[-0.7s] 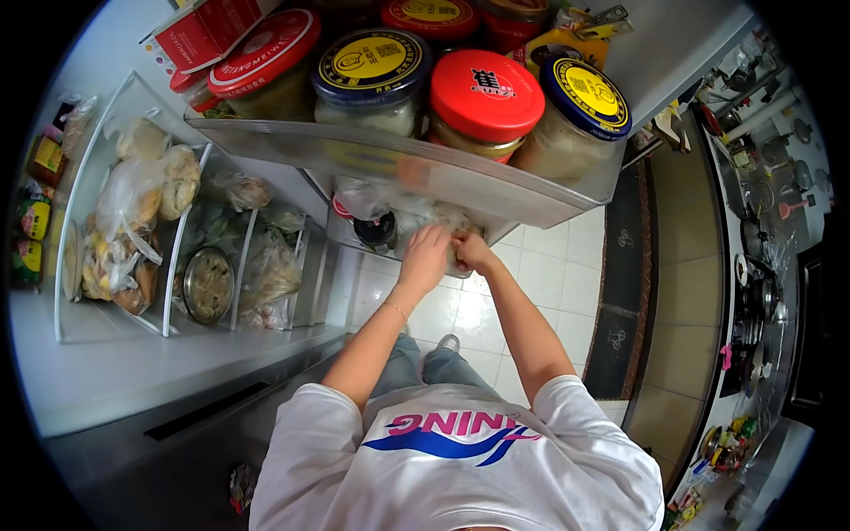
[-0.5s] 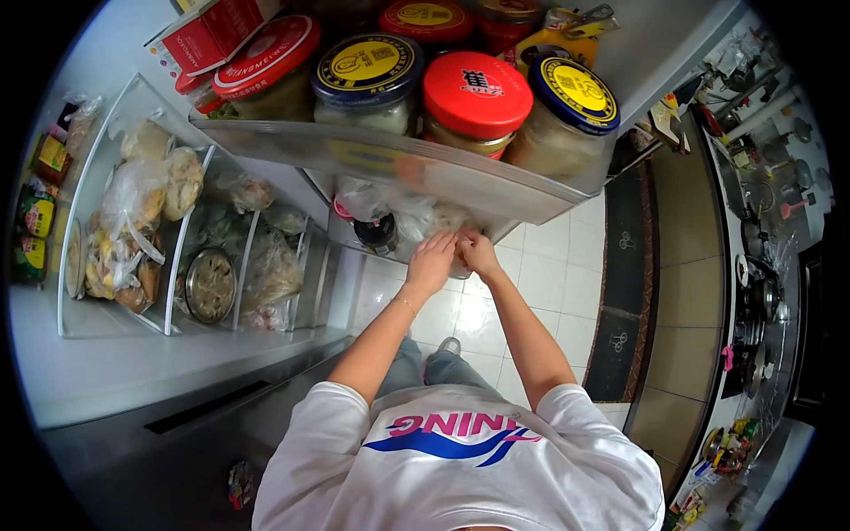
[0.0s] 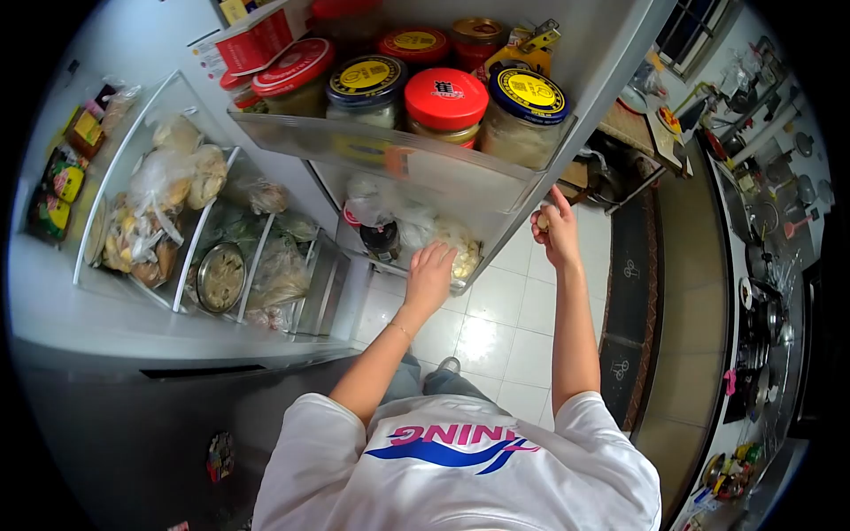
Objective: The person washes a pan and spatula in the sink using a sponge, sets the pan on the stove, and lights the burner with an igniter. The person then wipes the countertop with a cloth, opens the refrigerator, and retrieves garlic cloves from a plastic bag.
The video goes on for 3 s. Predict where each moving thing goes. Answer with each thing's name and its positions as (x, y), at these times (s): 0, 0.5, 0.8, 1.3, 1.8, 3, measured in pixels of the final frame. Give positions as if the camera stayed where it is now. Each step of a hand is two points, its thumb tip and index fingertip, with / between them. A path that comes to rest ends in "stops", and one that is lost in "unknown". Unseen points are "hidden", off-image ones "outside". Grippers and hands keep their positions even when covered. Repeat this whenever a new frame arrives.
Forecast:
gray refrigerator door: (432, 166) (425, 166) (395, 180) (339, 250) (193, 275) (535, 273)
handful of peeled garlic cloves: (543, 222) (534, 244) (506, 292) (423, 375) hidden (679, 277)
left hand: (447, 267)/(453, 251) (436, 298)/(438, 276) (390, 350)/(391, 327) (366, 426)/(366, 409) (329, 406)/(326, 384) (678, 262)/(679, 250)
right hand: (544, 209)/(547, 185) (539, 229)/(534, 207) (510, 279)/(516, 250) (422, 362)/(424, 334) (336, 378)/(328, 371) (689, 274)/(680, 261)

